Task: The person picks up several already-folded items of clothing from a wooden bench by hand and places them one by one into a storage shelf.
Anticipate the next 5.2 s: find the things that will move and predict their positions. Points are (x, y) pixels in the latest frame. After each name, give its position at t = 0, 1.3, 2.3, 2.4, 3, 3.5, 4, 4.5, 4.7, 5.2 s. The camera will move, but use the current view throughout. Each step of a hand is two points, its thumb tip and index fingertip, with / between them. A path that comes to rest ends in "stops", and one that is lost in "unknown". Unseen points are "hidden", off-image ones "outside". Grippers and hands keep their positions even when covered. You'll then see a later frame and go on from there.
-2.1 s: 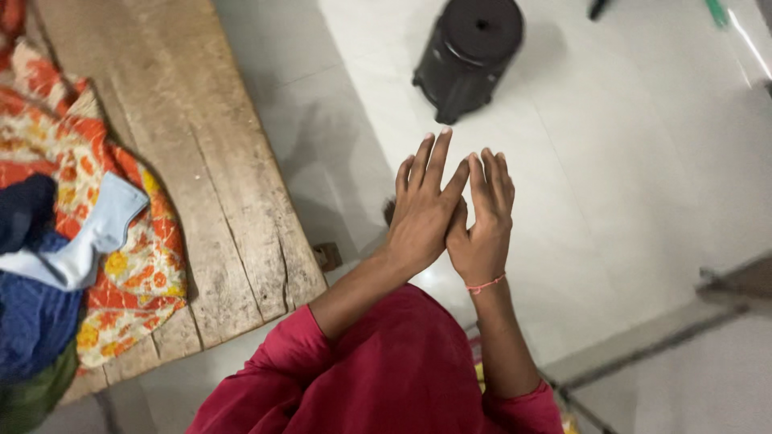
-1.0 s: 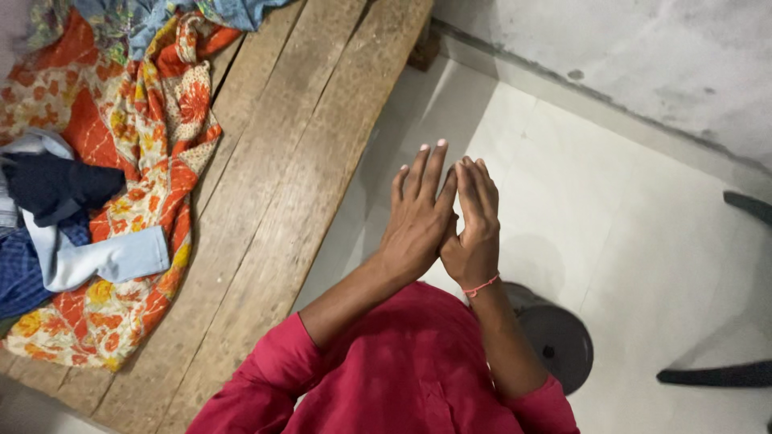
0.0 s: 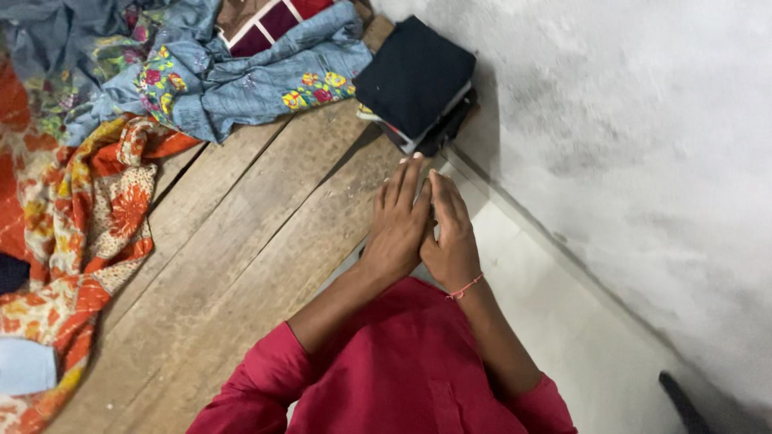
folded navy clothes bundle: (414, 75) (427, 98) (417, 104) (411, 104) (425, 113) (428, 107) (437, 84) (441, 28) (430, 45) (387, 111)
left hand: (428, 219)/(430, 175) (391, 57)/(372, 34) (387, 58)/(378, 76) (383, 57)/(380, 75) (391, 75)/(367, 73) (385, 40)/(379, 53) (391, 18)/(401, 35) outside (440, 31)/(416, 13) (351, 149)/(340, 129)
right hand: (426, 219)/(435, 169) (433, 81)/(453, 94) (414, 61)/(422, 45) (413, 67)/(424, 52) (433, 75)/(444, 78) (449, 43)/(446, 50) (473, 8)/(457, 18) outside outside (455, 88)/(412, 93)

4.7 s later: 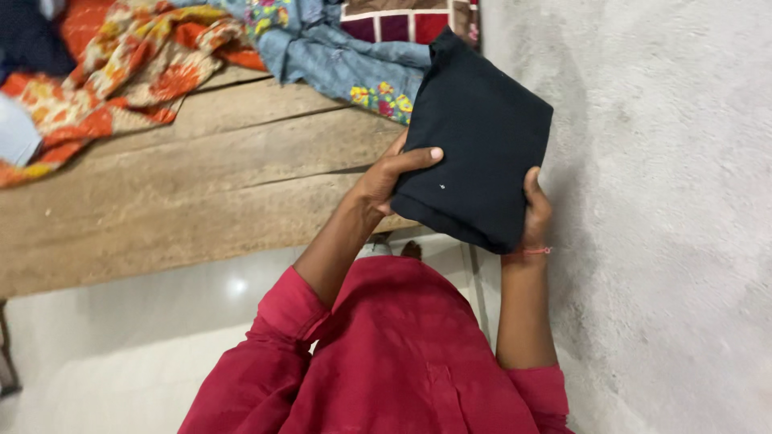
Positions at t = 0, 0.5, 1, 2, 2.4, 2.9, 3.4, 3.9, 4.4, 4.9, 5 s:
folded navy clothes bundle: (474, 142) (391, 175) (197, 269) outside outside outside outside outside outside outside outside
left hand: (436, 153)/(446, 121) (299, 187)/(321, 161) (91, 318)/(147, 278) outside outside outside outside outside outside outside outside
right hand: (536, 163)/(505, 142) (427, 201)/(403, 176) (182, 295)/(173, 271) outside outside outside outside outside outside outside outside

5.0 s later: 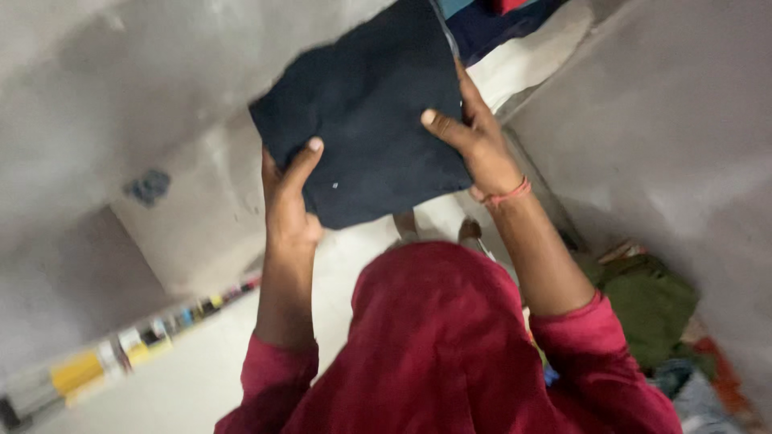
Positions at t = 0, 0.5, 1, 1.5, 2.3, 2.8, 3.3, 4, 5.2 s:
folded navy clothes bundle: (368, 121) (390, 59) (369, 27) (356, 45) (356, 45) hidden hidden hidden hidden
left hand: (320, 143)/(297, 108) (316, 80)/(303, 59) (313, 26)/(285, 29) (436, 189)/(403, 157) (287, 371)/(238, 377) outside outside outside outside
right hand: (426, 121)/(443, 52) (450, 3)/outside outside (442, 154)/(452, 88) (280, 374)/(234, 376) outside outside outside outside

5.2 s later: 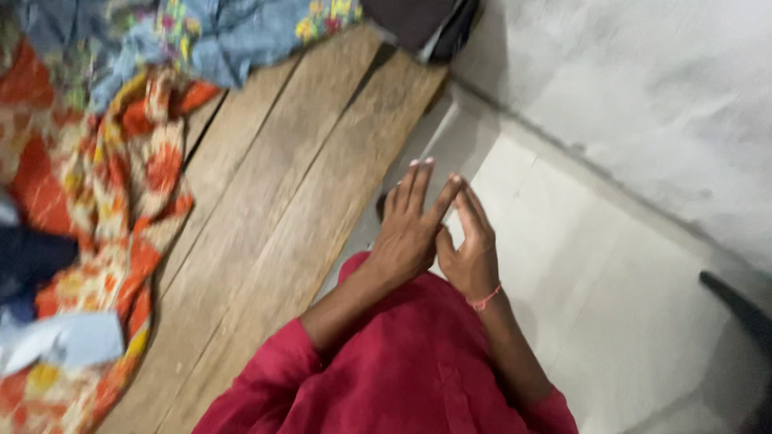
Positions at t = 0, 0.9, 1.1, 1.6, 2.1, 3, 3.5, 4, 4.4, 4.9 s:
folded dark brown garment: (408, 17) (408, 17) (412, 15) (416, 13) (389, 12) (362, 250) outside outside outside outside
left hand: (440, 226)/(455, 175) outside (413, 5)/(386, 12) outside/(411, 8) outside (417, 304)/(364, 322) outside outside outside outside
right hand: (444, 223)/(457, 177) outside outside outside outside (396, 241)/(360, 263) outside outside outside outside

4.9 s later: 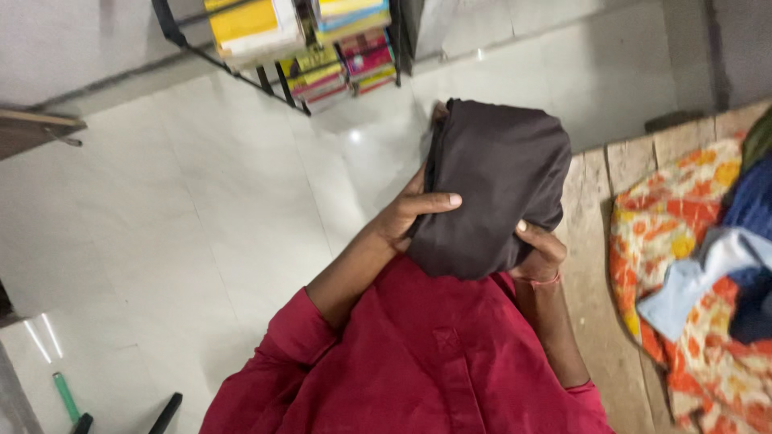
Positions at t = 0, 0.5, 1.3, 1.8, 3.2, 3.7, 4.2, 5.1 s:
folded dark brown garment: (491, 187) outside outside outside outside hidden hidden hidden
left hand: (453, 199)/(463, 143) outside outside outside outside (549, 67)/(526, 76) (384, 223)/(351, 266) outside
right hand: (520, 221)/(502, 180) outside outside outside outside (550, 59)/(527, 77) (366, 223)/(351, 259) outside

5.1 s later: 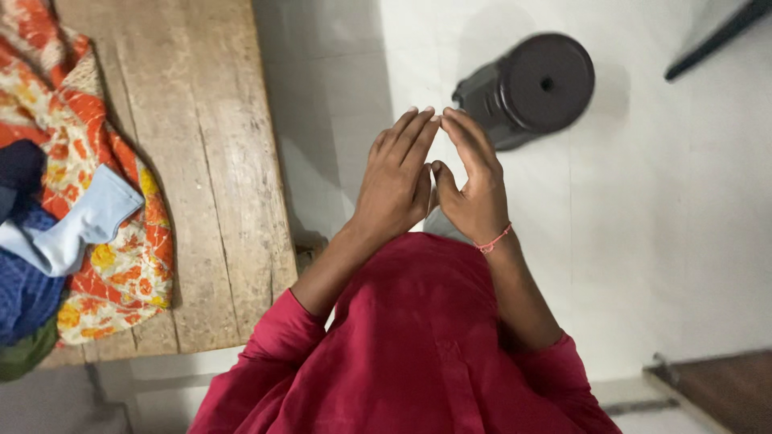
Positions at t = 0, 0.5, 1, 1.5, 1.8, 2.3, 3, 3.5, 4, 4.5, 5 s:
left hand: (424, 168)/(435, 118) outside outside outside outside outside outside outside outside outside outside
right hand: (442, 162)/(443, 118) outside outside outside outside outside outside outside outside outside outside

